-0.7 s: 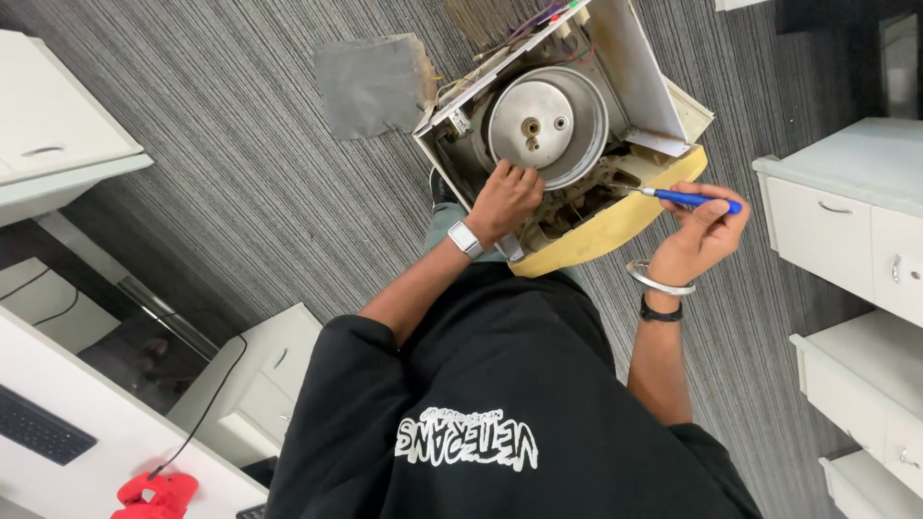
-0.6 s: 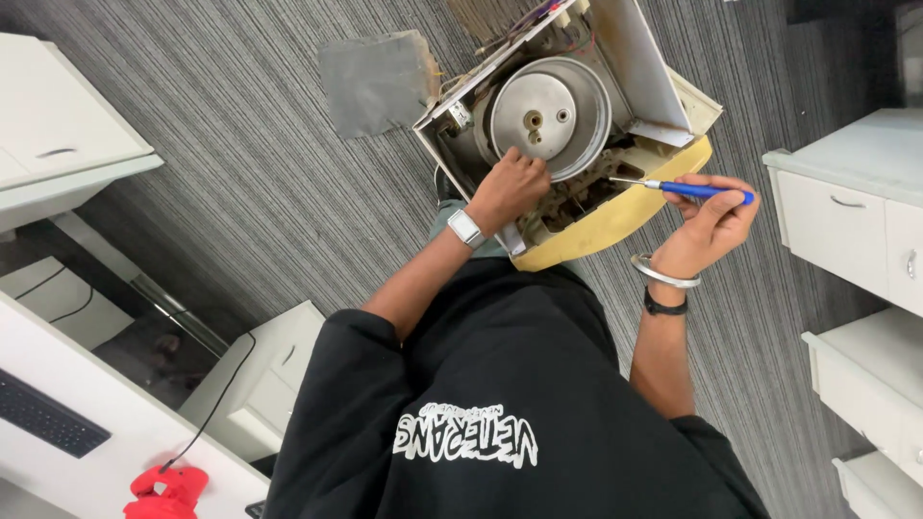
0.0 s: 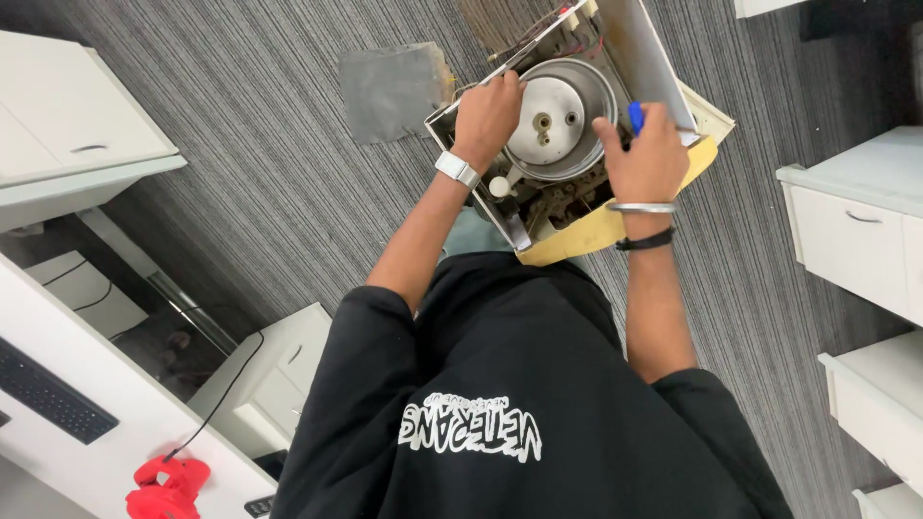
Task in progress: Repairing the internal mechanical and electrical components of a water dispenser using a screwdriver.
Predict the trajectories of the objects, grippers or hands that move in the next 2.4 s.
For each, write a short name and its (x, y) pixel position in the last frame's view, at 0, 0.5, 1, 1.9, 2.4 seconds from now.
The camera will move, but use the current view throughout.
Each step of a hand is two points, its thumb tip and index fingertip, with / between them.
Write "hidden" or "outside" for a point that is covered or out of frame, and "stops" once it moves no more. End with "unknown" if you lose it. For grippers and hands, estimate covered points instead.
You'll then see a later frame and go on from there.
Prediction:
blue-handled screwdriver: (637, 125) (601, 127) (611, 120) (618, 133) (621, 140)
left hand: (527, 88)/(509, 92) (525, 95)/(508, 110) (510, 167)/(497, 160) (509, 200)/(496, 180) (514, 204)/(501, 179)
right hand: (611, 117)/(641, 121) (604, 132)/(616, 133) (608, 131)/(623, 132) (605, 126)/(626, 141) (610, 134)/(629, 147)

